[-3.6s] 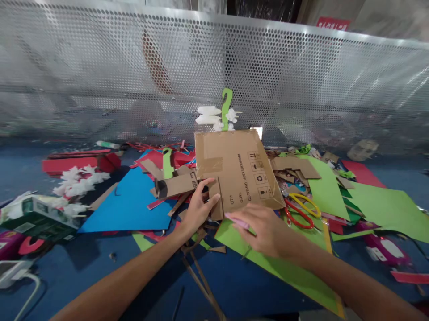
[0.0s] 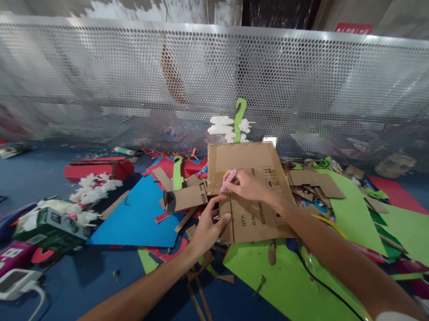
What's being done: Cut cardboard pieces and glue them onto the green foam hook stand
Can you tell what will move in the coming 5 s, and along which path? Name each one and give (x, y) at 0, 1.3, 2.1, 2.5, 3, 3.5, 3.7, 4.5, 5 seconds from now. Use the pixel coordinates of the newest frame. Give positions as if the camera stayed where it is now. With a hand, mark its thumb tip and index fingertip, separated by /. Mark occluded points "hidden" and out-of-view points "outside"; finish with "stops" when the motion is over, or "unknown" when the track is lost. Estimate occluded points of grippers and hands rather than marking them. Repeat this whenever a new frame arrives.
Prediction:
large printed cardboard sheet: (248, 185) (248, 185) (248, 185) (257, 172) (275, 164) (269, 162) (263, 164) (196, 127) (204, 140)
pink pen: (228, 181) (238, 181) (251, 263) (313, 184) (329, 191) (327, 191) (322, 189) (242, 220) (229, 221)
short cardboard template piece: (226, 220) (227, 220) (227, 222) (228, 224) (204, 237) (210, 241) stops
left hand: (232, 212)/(227, 200) (232, 212)/(226, 199) (232, 213)/(226, 198) (233, 213)/(227, 192) (224, 217)/(223, 203) (225, 202)/(229, 201) (231, 203)/(237, 202) (208, 185)/(204, 181) (218, 193)/(214, 189)
right hand: (224, 184)/(225, 188) (234, 184)/(235, 188) (246, 273)/(241, 273) (293, 195)/(303, 184) (315, 194)/(328, 189) (316, 195)/(328, 190) (312, 194)/(324, 190) (243, 238)/(242, 208) (310, 232)/(305, 214)

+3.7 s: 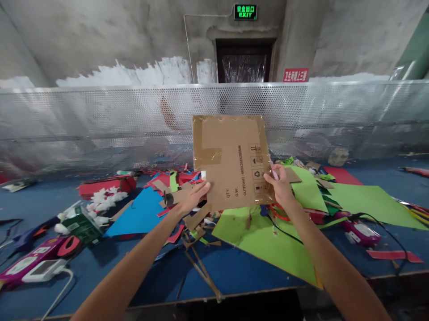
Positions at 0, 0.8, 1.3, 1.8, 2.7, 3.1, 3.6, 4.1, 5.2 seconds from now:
large printed cardboard sheet: (232, 160) (185, 142) (191, 150) (182, 153) (172, 152) (184, 147) (185, 145) (189, 147) (192, 141)
pink pen: (274, 172) (225, 207) (215, 209) stops
red-handled scissors: (278, 211) (278, 211) (277, 208) (286, 197) (259, 198) (244, 198) (243, 200) (237, 204) (234, 205)
left hand: (210, 184)/(217, 188) (195, 177)/(193, 178) (202, 182)/(201, 183) (207, 185)/(200, 178) (199, 181)/(193, 180) (205, 183)/(199, 182) (206, 184)/(200, 182) (203, 184)/(199, 180) (206, 185)/(204, 182)
right hand: (264, 174)/(273, 171) (223, 211)/(222, 195) (277, 208)/(274, 197) (275, 199)/(278, 192) unknown

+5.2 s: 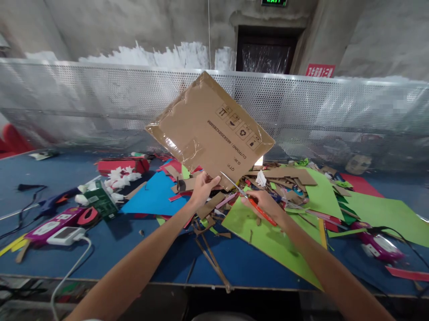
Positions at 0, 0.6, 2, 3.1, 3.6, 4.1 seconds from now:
large printed cardboard sheet: (210, 130) (211, 133) (216, 136) (219, 138) (219, 141) (218, 144)
left hand: (222, 176)/(219, 172) (219, 173)/(217, 173) (223, 175)/(218, 183) (228, 177)/(225, 182) unknown

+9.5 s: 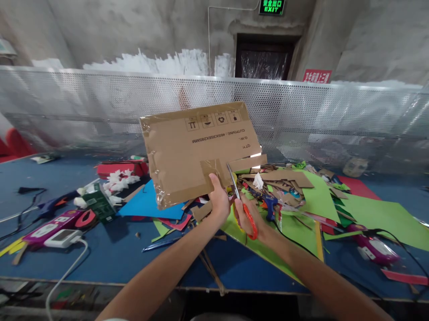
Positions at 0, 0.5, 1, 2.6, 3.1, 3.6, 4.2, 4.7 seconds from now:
large printed cardboard sheet: (200, 150) (188, 147) hidden (191, 136) (192, 137) (193, 138) (193, 135) (205, 137)
red-handled scissors: (241, 205) (238, 205) (263, 201) (300, 211) stops
long cardboard strip: (248, 163) (244, 187) (244, 187) hidden hidden hidden (230, 214) (245, 198)
left hand: (209, 173)/(220, 189) (199, 167)/(216, 169) unknown
right hand: (234, 198)/(229, 196) (230, 201)/(227, 204) (258, 207)/(259, 204) (238, 189)/(231, 185) (241, 194)/(231, 186) (236, 193)/(229, 196) (225, 199)/(217, 189) (233, 180)/(231, 167)

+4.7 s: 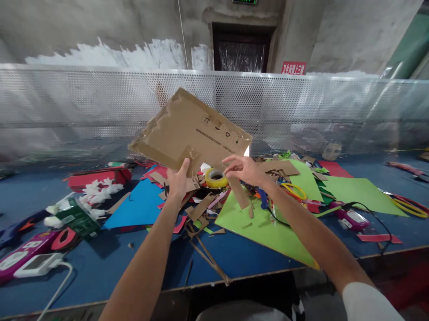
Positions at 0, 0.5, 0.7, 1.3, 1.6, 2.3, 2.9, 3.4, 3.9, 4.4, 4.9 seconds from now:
large printed cardboard sheet: (191, 136) (234, 156) (239, 165) (245, 177) (241, 183) (245, 194) (248, 198) stops
long cardboard strip: (239, 192) (237, 195) (239, 201) (239, 224) (254, 176) (236, 175) (227, 172) (227, 171) (243, 196) (240, 205) (240, 206)
left hand: (187, 158)/(182, 155) (205, 164)/(206, 161) (213, 167)/(213, 166) (219, 172)/(218, 173) (218, 172)/(216, 172) (236, 182)/(235, 180) (222, 180)/(223, 181) (224, 176)/(224, 172) (232, 183)/(230, 182) (237, 193)/(236, 189) (233, 191)/(233, 188)
right hand: (225, 175)/(221, 163) (222, 177)/(223, 178) (226, 181)/(226, 182) (242, 223)/(230, 212) (246, 182)/(245, 174) (238, 174)/(238, 171) (230, 168)/(235, 170) (233, 168)/(238, 169) (245, 202)/(254, 204) (251, 152)/(253, 149) unknown

